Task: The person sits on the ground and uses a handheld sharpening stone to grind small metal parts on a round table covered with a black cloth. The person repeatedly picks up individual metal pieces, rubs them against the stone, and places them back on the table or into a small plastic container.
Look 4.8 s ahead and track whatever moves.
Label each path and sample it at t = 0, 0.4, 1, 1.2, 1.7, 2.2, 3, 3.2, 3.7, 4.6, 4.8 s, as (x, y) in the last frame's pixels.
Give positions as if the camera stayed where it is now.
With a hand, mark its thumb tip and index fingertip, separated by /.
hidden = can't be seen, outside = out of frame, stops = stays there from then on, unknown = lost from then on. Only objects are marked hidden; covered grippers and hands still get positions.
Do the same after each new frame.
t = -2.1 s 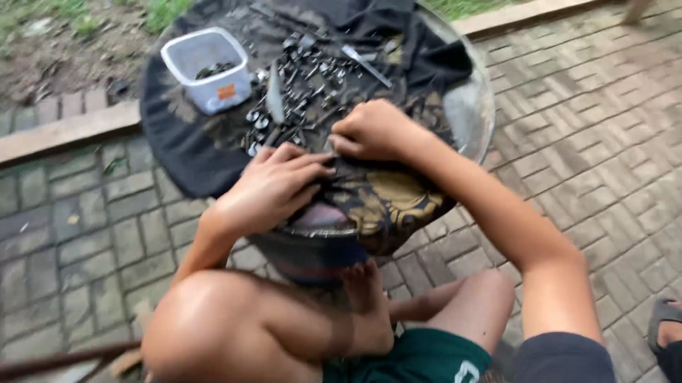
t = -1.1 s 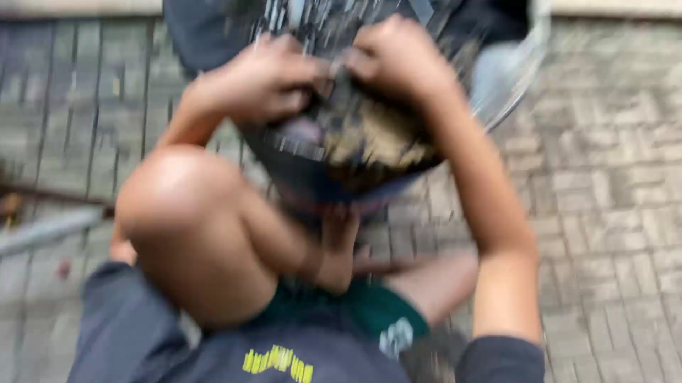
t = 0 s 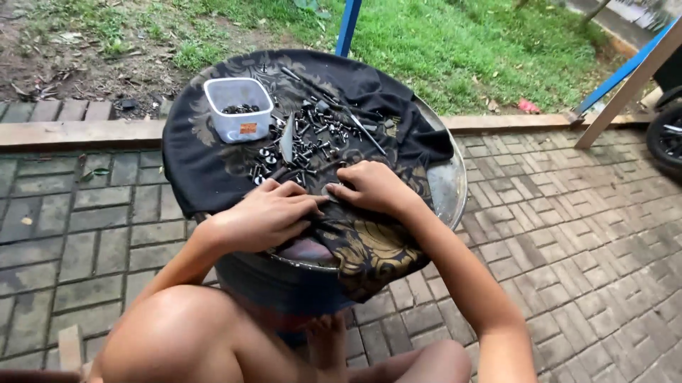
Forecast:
left hand: (308, 226)/(309, 218) (305, 224)/(309, 218) (305, 226)/(308, 217) (304, 227)/(305, 220) (304, 224)/(307, 218) (304, 226)/(313, 212) (300, 222)/(318, 197) (303, 226)/(308, 213) (304, 224)/(305, 218) stops
right hand: (331, 189)/(349, 187) (335, 194)/(345, 188) (326, 193)/(344, 195) (326, 194)/(343, 196) (331, 192)/(344, 191) (333, 198)/(344, 194) (325, 196)/(339, 191) (327, 195)/(345, 192) (324, 197)/(336, 194) stops

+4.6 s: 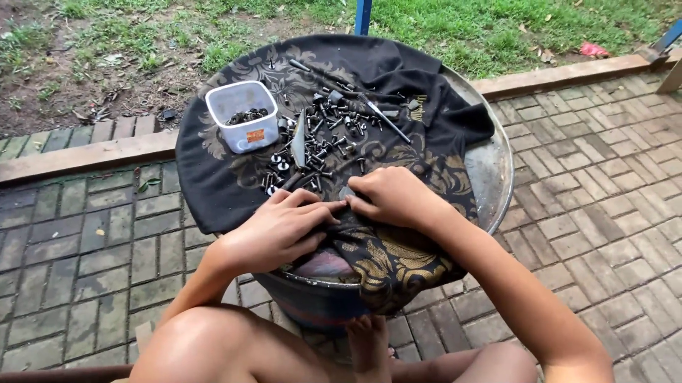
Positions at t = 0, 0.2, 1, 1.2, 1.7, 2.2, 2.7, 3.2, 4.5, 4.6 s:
right hand: (348, 201)/(358, 195) (348, 201)/(363, 197) (348, 200)/(367, 196) (349, 201)/(367, 196) (349, 195)/(364, 197) (350, 192)/(364, 190) (352, 198)/(360, 186) (357, 207)/(367, 188) (358, 211)/(360, 200) (355, 218)/(359, 204)

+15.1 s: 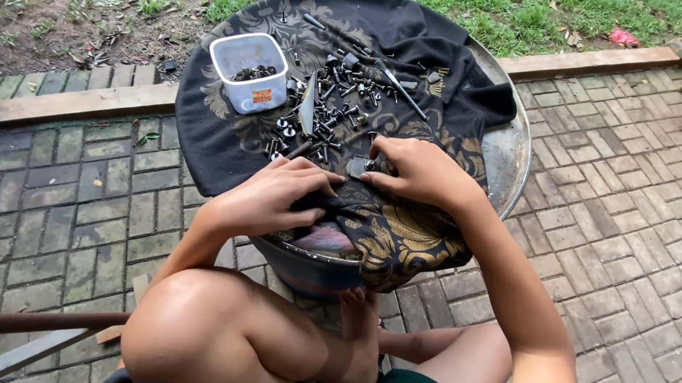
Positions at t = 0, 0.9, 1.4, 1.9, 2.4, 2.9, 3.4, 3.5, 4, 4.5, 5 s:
small flat gray sharpening stone: (358, 167) (358, 167) (364, 152) (359, 155) stops
small metal bolt: (370, 164) (371, 160) (373, 150) hidden hidden hidden (355, 139) stops
left hand: (322, 215)/(327, 201) (326, 214)/(330, 201) (340, 209)/(356, 163) (344, 194)/(363, 151) (350, 183)/(366, 142) (341, 195)/(353, 158) (337, 198)/(349, 161) (336, 192)/(349, 162) (334, 194)/(348, 162) (340, 163)/(341, 161) (334, 147)/(330, 153)
right hand: (369, 177)/(373, 160) (370, 171)/(375, 155) (379, 156)/(372, 141) (363, 155)/(363, 142) (356, 143)/(365, 140) (347, 140)/(359, 140) (355, 123)/(364, 127) (350, 137)/(362, 135) (359, 122)/(369, 122) (357, 122)/(367, 125) (361, 134)/(366, 135)

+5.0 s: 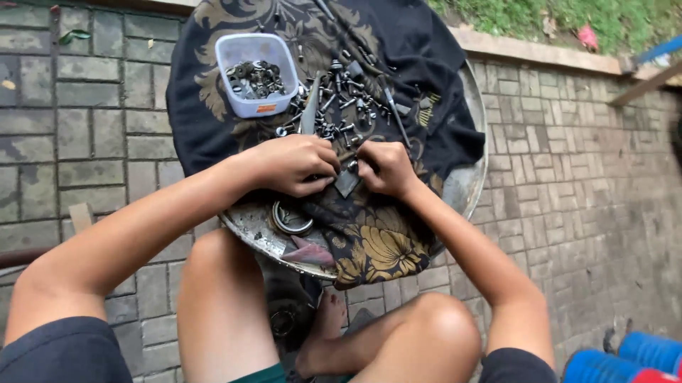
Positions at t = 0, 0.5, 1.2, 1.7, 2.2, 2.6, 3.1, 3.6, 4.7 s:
left hand: (335, 182)/(329, 181) (334, 180)/(325, 168) (344, 171)/(343, 149) (344, 171)/(347, 144) (349, 171)/(350, 143) (350, 171)/(352, 151) (360, 180)/(355, 154) (350, 171)/(355, 152) (347, 166)/(355, 147)
right hand: (356, 161)/(359, 160) (349, 168)/(355, 161) (352, 175)/(356, 170) (352, 187)/(355, 179) (357, 187)/(356, 181) (355, 192)/(351, 180) (349, 196)/(346, 187) (344, 188)/(351, 183) (338, 178)/(356, 172)

